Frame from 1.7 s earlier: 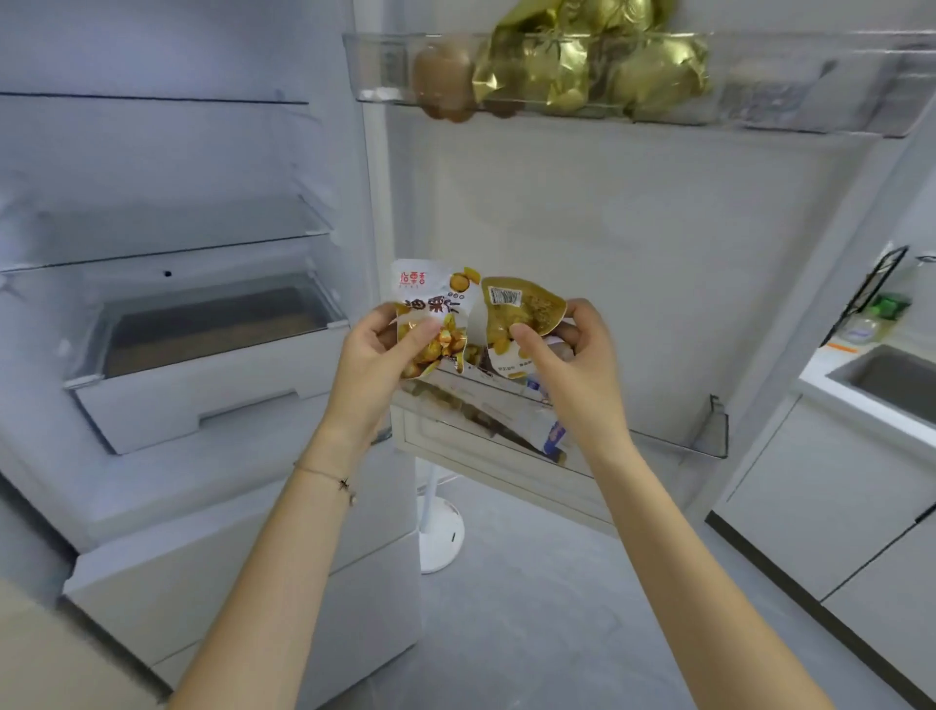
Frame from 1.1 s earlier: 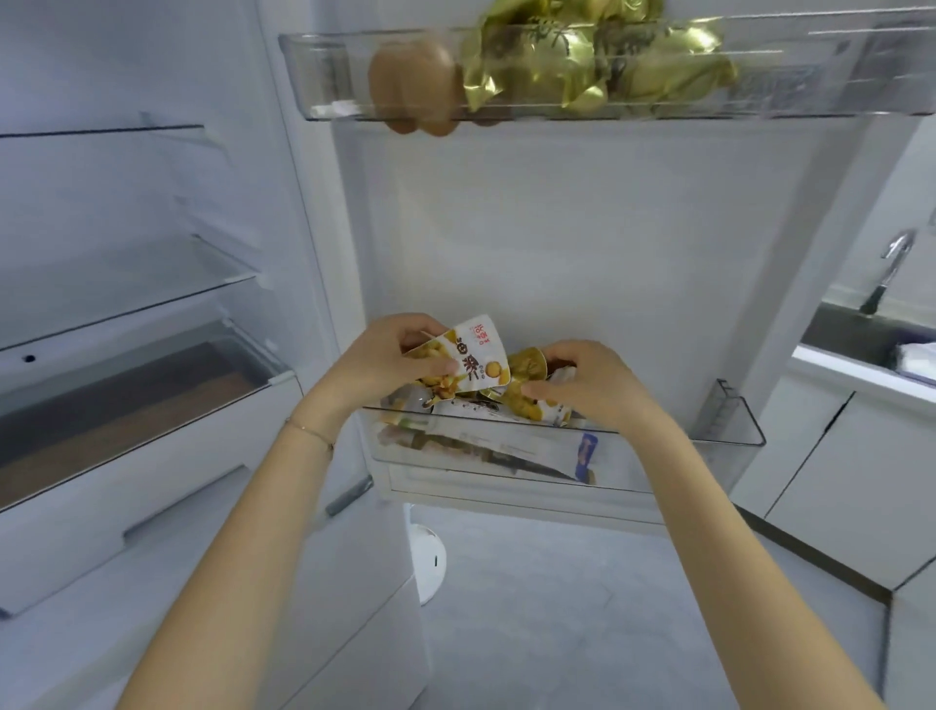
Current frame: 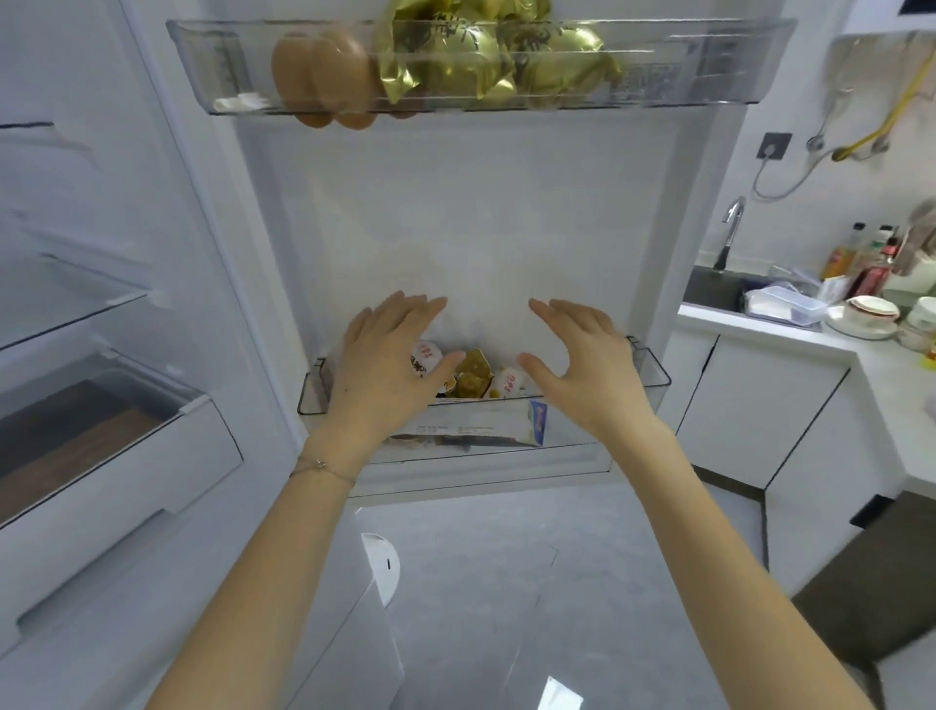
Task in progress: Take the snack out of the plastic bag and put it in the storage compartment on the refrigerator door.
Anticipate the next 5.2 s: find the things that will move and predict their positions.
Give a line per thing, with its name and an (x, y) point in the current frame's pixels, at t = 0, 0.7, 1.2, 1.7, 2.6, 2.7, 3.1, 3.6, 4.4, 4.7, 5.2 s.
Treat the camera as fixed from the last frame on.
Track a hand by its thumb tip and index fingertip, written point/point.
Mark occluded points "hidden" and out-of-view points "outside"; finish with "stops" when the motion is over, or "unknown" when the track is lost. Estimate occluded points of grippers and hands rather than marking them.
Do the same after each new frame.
left hand: (460, 348)/(441, 297) (921, 452)/(907, 368) outside outside outside outside outside outside outside outside outside
right hand: (523, 351)/(534, 298) outside outside outside outside outside outside outside outside outside outside

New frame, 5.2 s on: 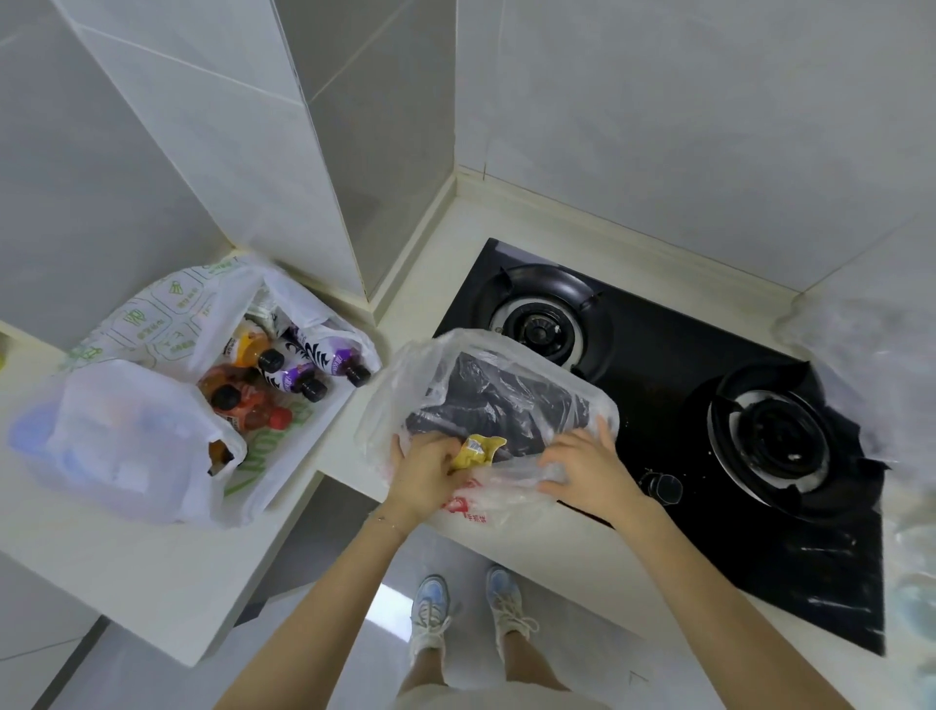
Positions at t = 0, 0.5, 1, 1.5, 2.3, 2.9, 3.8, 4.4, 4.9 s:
white and gold snack packet: (475, 451) (454, 434) (434, 387) (426, 391) outside hidden hidden hidden hidden
clear plastic bag with red print: (490, 425) (489, 430) (481, 429) (480, 428) (500, 406) stops
left hand: (467, 464)/(456, 468) (445, 446)/(446, 441) (437, 398)/(433, 385) (432, 399)/(438, 389) outside unknown
right hand: (534, 479)/(537, 462) (524, 449)/(520, 435) (497, 400)/(506, 351) (478, 420)/(493, 358) (430, 665)/(430, 666) unknown

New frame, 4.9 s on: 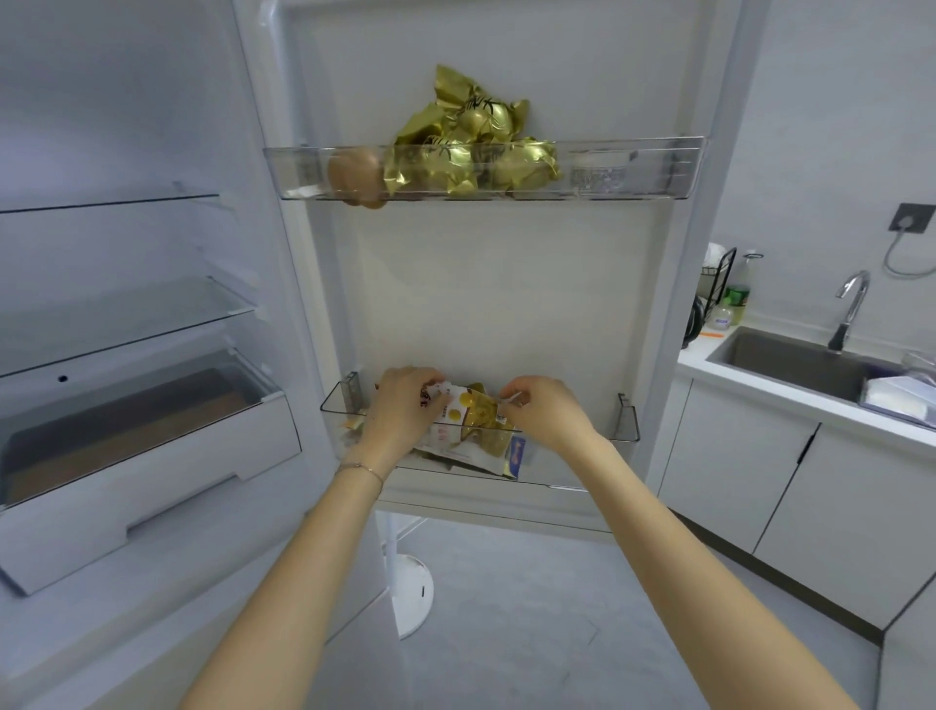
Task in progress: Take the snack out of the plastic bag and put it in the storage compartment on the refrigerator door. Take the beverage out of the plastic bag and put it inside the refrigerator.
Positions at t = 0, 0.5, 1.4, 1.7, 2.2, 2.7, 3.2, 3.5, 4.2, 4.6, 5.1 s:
white and gold snack packet: (471, 414) (502, 412) hidden hidden hidden hidden hidden hidden hidden hidden hidden
left hand: (446, 393)/(445, 383) (532, 397)/(521, 343) outside outside outside outside outside outside outside outside outside
right hand: (506, 403)/(501, 393) (567, 405)/(587, 347) outside outside outside outside outside outside outside outside outside

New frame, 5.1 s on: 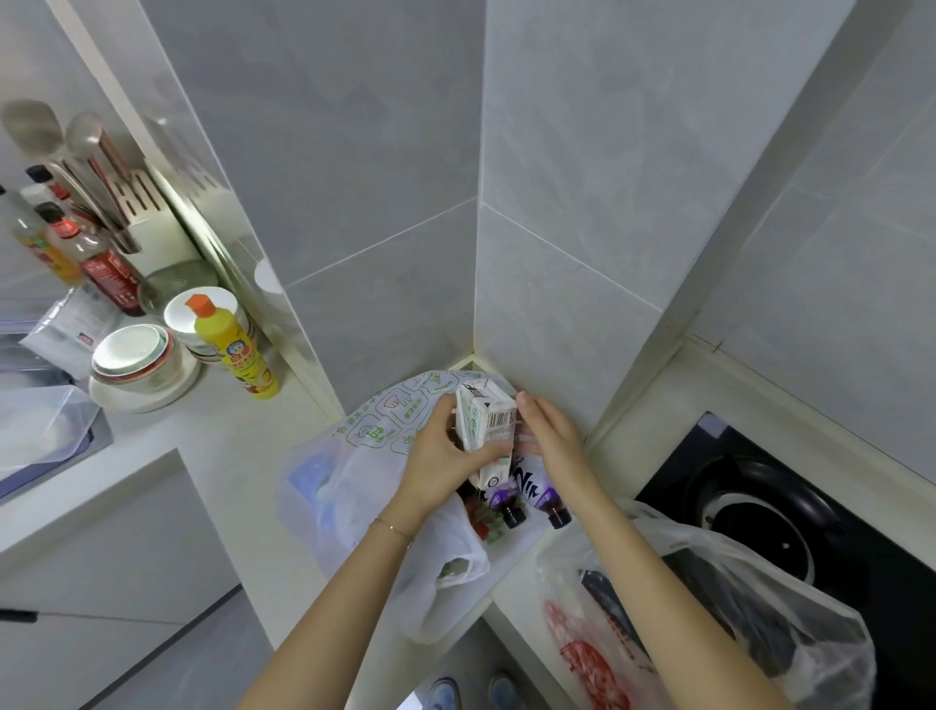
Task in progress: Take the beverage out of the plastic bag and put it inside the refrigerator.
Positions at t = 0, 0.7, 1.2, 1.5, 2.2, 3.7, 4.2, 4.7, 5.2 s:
small white and green drink carton: (486, 430) (450, 419) (414, 457) (407, 457) (401, 453) (466, 487) (418, 582) outside hidden
orange drink bottle with black cap: (480, 456) (480, 456) (480, 456) (479, 443) (498, 438) (527, 540) (544, 547) outside hidden
left hand: (508, 442)/(482, 400) (461, 446)/(431, 390) (427, 447)/(404, 423) (427, 463)/(399, 430) (430, 452)/(397, 426) (489, 504)/(460, 464) (451, 580)/(394, 555) outside unknown
right hand: (515, 396)/(498, 399) (478, 406)/(455, 405) (486, 476)/(510, 459) (486, 471)/(503, 463) (503, 413)/(517, 415) (487, 580)/(535, 509) (511, 592)/(534, 508) outside unknown

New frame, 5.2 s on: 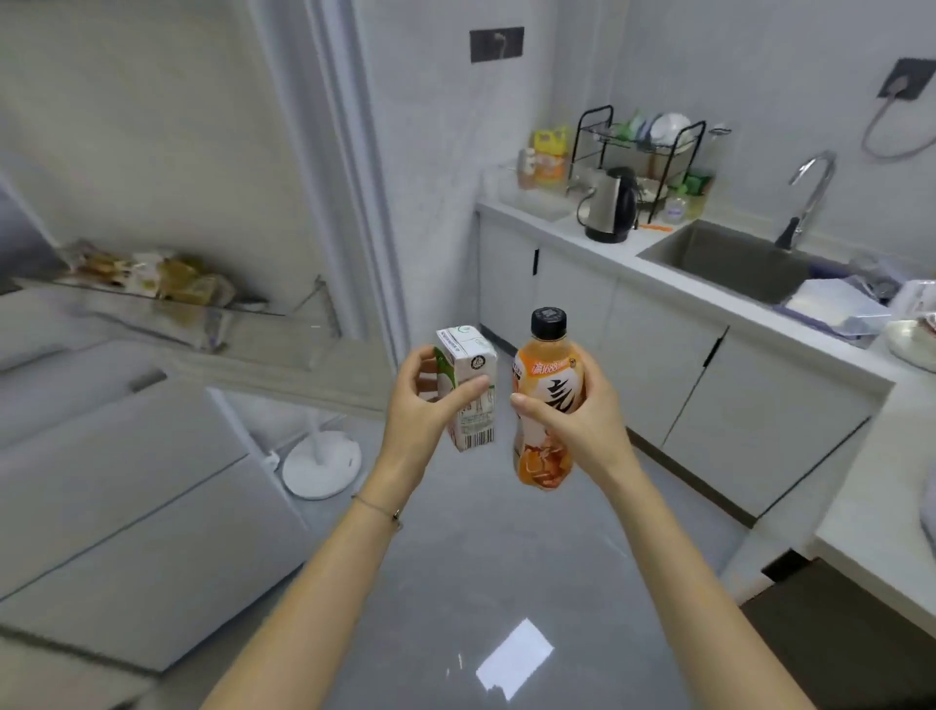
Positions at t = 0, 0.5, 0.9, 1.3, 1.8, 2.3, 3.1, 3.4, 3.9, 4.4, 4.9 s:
small white and green drink carton: (467, 386) (41, 439) outside outside outside outside outside outside outside outside outside
orange drink bottle with black cap: (546, 400) (102, 425) outside outside outside outside outside outside outside outside outside
left hand: (489, 380)/(461, 351) (45, 412)/(36, 393) outside outside outside outside outside outside outside outside outside
right hand: (507, 400)/(538, 344) (49, 442)/(96, 362) outside outside outside outside outside outside outside outside outside

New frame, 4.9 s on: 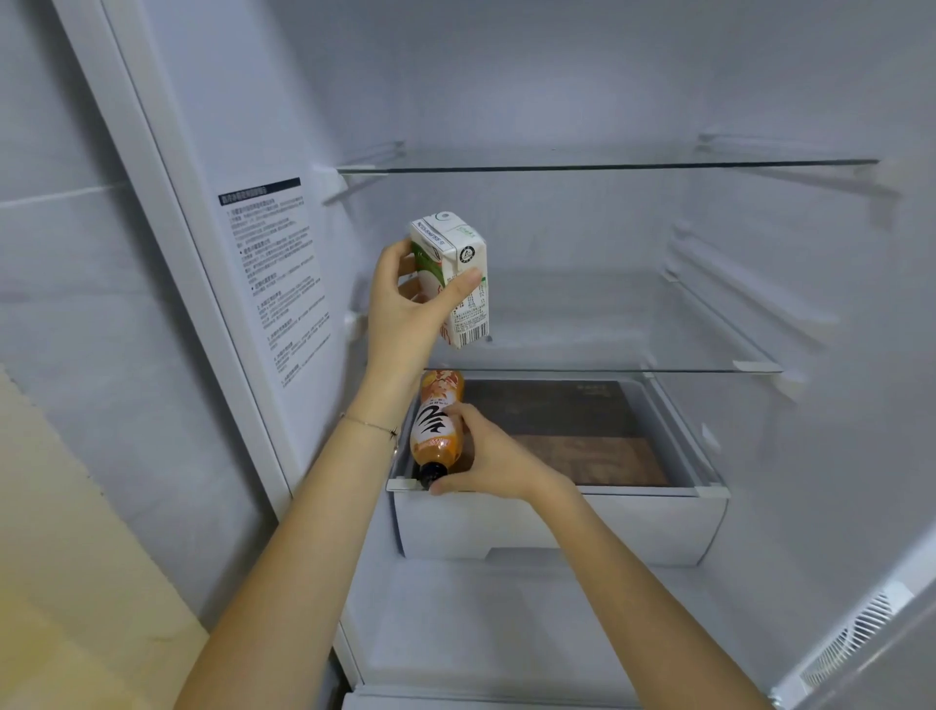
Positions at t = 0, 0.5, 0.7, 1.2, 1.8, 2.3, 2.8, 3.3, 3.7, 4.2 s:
small white and green drink carton: (450, 278) (450, 279) (449, 280) (446, 276) (485, 295) (495, 307) (494, 290) (471, 274) (455, 253) (442, 241)
orange drink bottle with black cap: (437, 425) (434, 390) (436, 386) (435, 381) (446, 394) (446, 394) (446, 394) hidden hidden hidden
left hand: (472, 271)/(433, 239) (474, 272)/(430, 242) (473, 271)/(429, 242) (468, 269)/(427, 241) (511, 287)/(467, 255) (508, 292)/(499, 264) (489, 297)/(475, 264) (478, 298)/(457, 256) (481, 308)/(448, 265) (489, 332)/(460, 290)
right hand: (431, 486)/(440, 411) (429, 439)/(444, 388) (429, 426)/(448, 377) (416, 450)/(423, 407) (492, 247)/(523, 258) (490, 280)/(495, 233) (487, 279)/(512, 233) (484, 289)/(493, 262) (464, 264)/(476, 246) (457, 250)/(458, 241)

